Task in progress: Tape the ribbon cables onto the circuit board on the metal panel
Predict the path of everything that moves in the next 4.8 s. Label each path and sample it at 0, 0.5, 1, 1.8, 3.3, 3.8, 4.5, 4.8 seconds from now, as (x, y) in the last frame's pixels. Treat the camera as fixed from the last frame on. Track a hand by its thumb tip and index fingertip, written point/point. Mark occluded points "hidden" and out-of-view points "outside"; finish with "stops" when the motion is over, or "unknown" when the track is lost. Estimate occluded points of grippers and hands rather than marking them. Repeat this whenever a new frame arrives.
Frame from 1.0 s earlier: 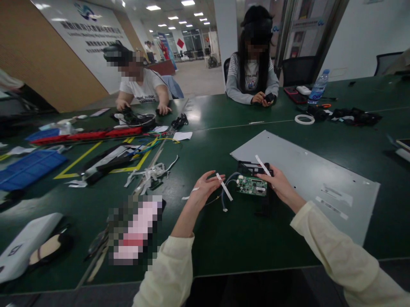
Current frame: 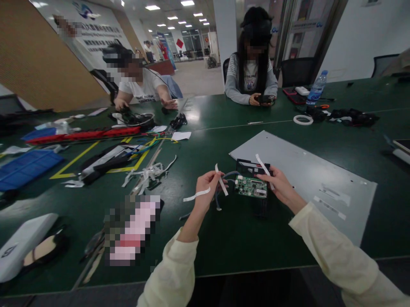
green circuit board in black bracket with cables: (252, 185) (252, 185) (249, 184) (245, 183) (243, 183) (246, 185) (253, 176) (253, 177)
grey metal panel: (305, 182) (305, 182) (305, 182) (282, 180) (254, 189) stops
white tape strip: (197, 194) (208, 179) (205, 184) (198, 186) (196, 187) (203, 188) stops
white tape strip: (221, 180) (230, 164) (224, 165) (217, 162) (215, 164) (220, 167) (219, 167) (223, 170)
white tape strip: (263, 165) (263, 165) (256, 165) (256, 165) (256, 165) (253, 163) (261, 161) (261, 162)
left hand: (222, 173)/(224, 175) (240, 172)/(234, 166) (236, 173)/(229, 167) (230, 170)/(223, 164) (228, 171)/(222, 165) (233, 173)/(225, 168) (219, 164)/(220, 164) (224, 167)/(226, 166)
right hand: (259, 176)/(258, 167) (258, 177)/(258, 168) (277, 166)/(282, 155) (263, 180)/(265, 166) (254, 191)/(248, 175) (262, 174)/(259, 163) (265, 172)/(266, 162) (264, 172)/(265, 162)

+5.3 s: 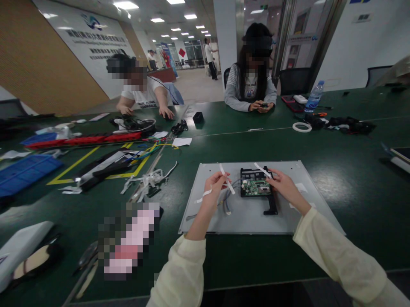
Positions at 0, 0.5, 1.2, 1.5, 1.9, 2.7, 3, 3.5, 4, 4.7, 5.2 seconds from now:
white tape strip: (204, 196) (205, 196) (207, 197) (211, 197) (217, 198) (211, 196) stops
white tape strip: (227, 179) (228, 180) (229, 183) (236, 185) (243, 187) (238, 184) stops
left hand: (229, 175)/(230, 176) (229, 177)/(231, 176) (233, 179)/(235, 180) (240, 181)/(240, 183) (247, 186)/(247, 185) (240, 181)/(242, 181) stops
right hand: (267, 179)/(267, 170) (269, 180)/(268, 170) (269, 179)/(267, 172) (270, 178)/(267, 171) (271, 177)/(266, 170) (270, 177)/(268, 169) (270, 177)/(270, 169) (272, 175)/(258, 171) stops

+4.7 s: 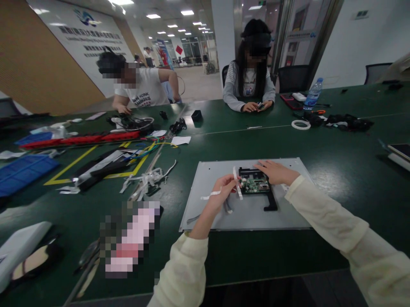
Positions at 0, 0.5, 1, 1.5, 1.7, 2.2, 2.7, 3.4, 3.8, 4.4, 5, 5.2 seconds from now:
white tape strip: (211, 194) (211, 195) (212, 194) (213, 194) (214, 194) (214, 194) (216, 194) (218, 195) (216, 194) (216, 194) (238, 223) (246, 225)
white tape strip: (238, 182) (237, 182) (238, 182) (239, 182) (240, 183) (241, 183) (242, 184) (243, 184) (239, 182) (239, 182) (264, 189) (268, 186)
white tape strip: (258, 166) (258, 167) (264, 172) (260, 169) (261, 169) (262, 169) (264, 170) (263, 169) (265, 172) (262, 168) (265, 173) (265, 173)
left hand: (239, 180)/(242, 180) (239, 180)/(242, 179) (240, 180)/(242, 180) (241, 181)/(243, 180) (242, 181)/(244, 180) (243, 182)/(245, 181) (244, 182)/(246, 181) (245, 182)/(246, 181) (242, 181)/(243, 180) (242, 181)/(242, 180) (263, 192)/(266, 186) (267, 199)/(268, 186)
right hand: (271, 177)/(255, 166) (272, 177)/(256, 166) (276, 177)/(263, 170) (277, 179)/(264, 172) (274, 178)/(264, 172) (280, 184)/(267, 174) (278, 196)/(272, 181) (267, 185)/(263, 168) (266, 188)/(263, 168) (258, 171)/(254, 162) (272, 196)/(266, 194) (283, 190)/(281, 194)

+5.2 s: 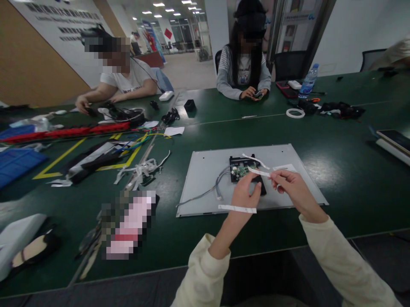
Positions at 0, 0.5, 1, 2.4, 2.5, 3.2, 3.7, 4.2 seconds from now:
white tape strip: (237, 209) (240, 183) (240, 184) (241, 175) (241, 175) (241, 173) (223, 180) (239, 198)
white tape strip: (259, 172) (251, 158) (252, 157) (252, 158) stops
white tape strip: (256, 159) (267, 140) (269, 137) (267, 141) (266, 141) (264, 139) (262, 171) (261, 181)
left hand: (257, 184)/(259, 172) (253, 169)/(252, 159) (254, 170)/(250, 157) (251, 165)/(251, 157) (251, 165)/(251, 157) (250, 165)/(250, 157) (248, 161)/(253, 163) (252, 181)/(251, 185)
right hand: (272, 175)/(271, 180) (262, 163)/(267, 144) (259, 159)/(268, 143) (258, 162)/(266, 146) (260, 163)/(265, 146) (265, 167)/(266, 148) (274, 169)/(273, 176) (264, 178)/(268, 184)

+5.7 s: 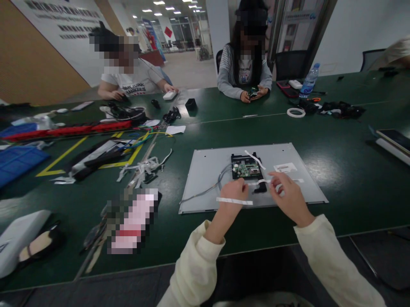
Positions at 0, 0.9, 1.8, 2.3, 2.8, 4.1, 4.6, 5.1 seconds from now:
green circuit board in black bracket with cables: (247, 168) (247, 168) (247, 168) (247, 168) (247, 168) (247, 168) (247, 168) (263, 151)
grey metal panel: (249, 177) (249, 177) (249, 177) (249, 177) (249, 177) (249, 177) (247, 175) (274, 164)
white tape strip: (234, 201) (222, 198) (234, 163) (225, 170) (224, 171) (225, 173) (225, 173) (246, 147)
white tape strip: (255, 159) (255, 159) (255, 159) (255, 159) (255, 159) (255, 159) (255, 159) (275, 148)
white tape strip: (261, 182) (263, 182) (263, 182) (263, 182) (263, 182) (263, 182) (263, 182) (271, 166)
left hand: (246, 186)/(244, 190) (242, 195)/(243, 197) (222, 189)/(225, 176) (220, 189)/(225, 174) (218, 185)/(224, 171) (225, 168)/(222, 158) (209, 160)/(211, 155) (214, 164)/(216, 159)
right hand: (273, 188)/(267, 177) (240, 205)/(235, 203) (238, 173)/(234, 171) (231, 180)/(226, 176) (228, 183)/(225, 181) (234, 218)/(226, 204) (220, 207)/(210, 196) (233, 169)/(230, 160)

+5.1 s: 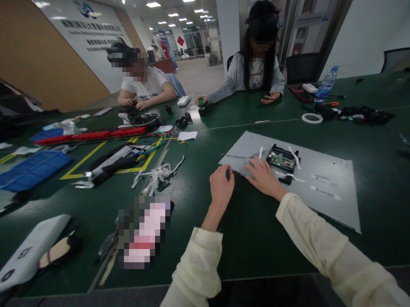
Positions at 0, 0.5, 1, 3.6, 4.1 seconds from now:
green circuit board in black bracket with cables: (283, 159) (317, 158) (353, 161) hidden hidden
grey metal panel: (295, 174) (331, 176) (360, 173) (343, 155) (343, 155)
white tape strip: (261, 153) (297, 147) hidden hidden hidden
white tape strip: (295, 157) (335, 158) (375, 162) hidden hidden
white tape strip: (292, 177) (323, 178) hidden hidden hidden
left hand: (230, 172)/(232, 167) (234, 176)/(237, 174) (241, 183)/(244, 185) stops
right hand: (249, 177)/(245, 167) (276, 160)/(277, 153) (304, 151)/(308, 145) unknown

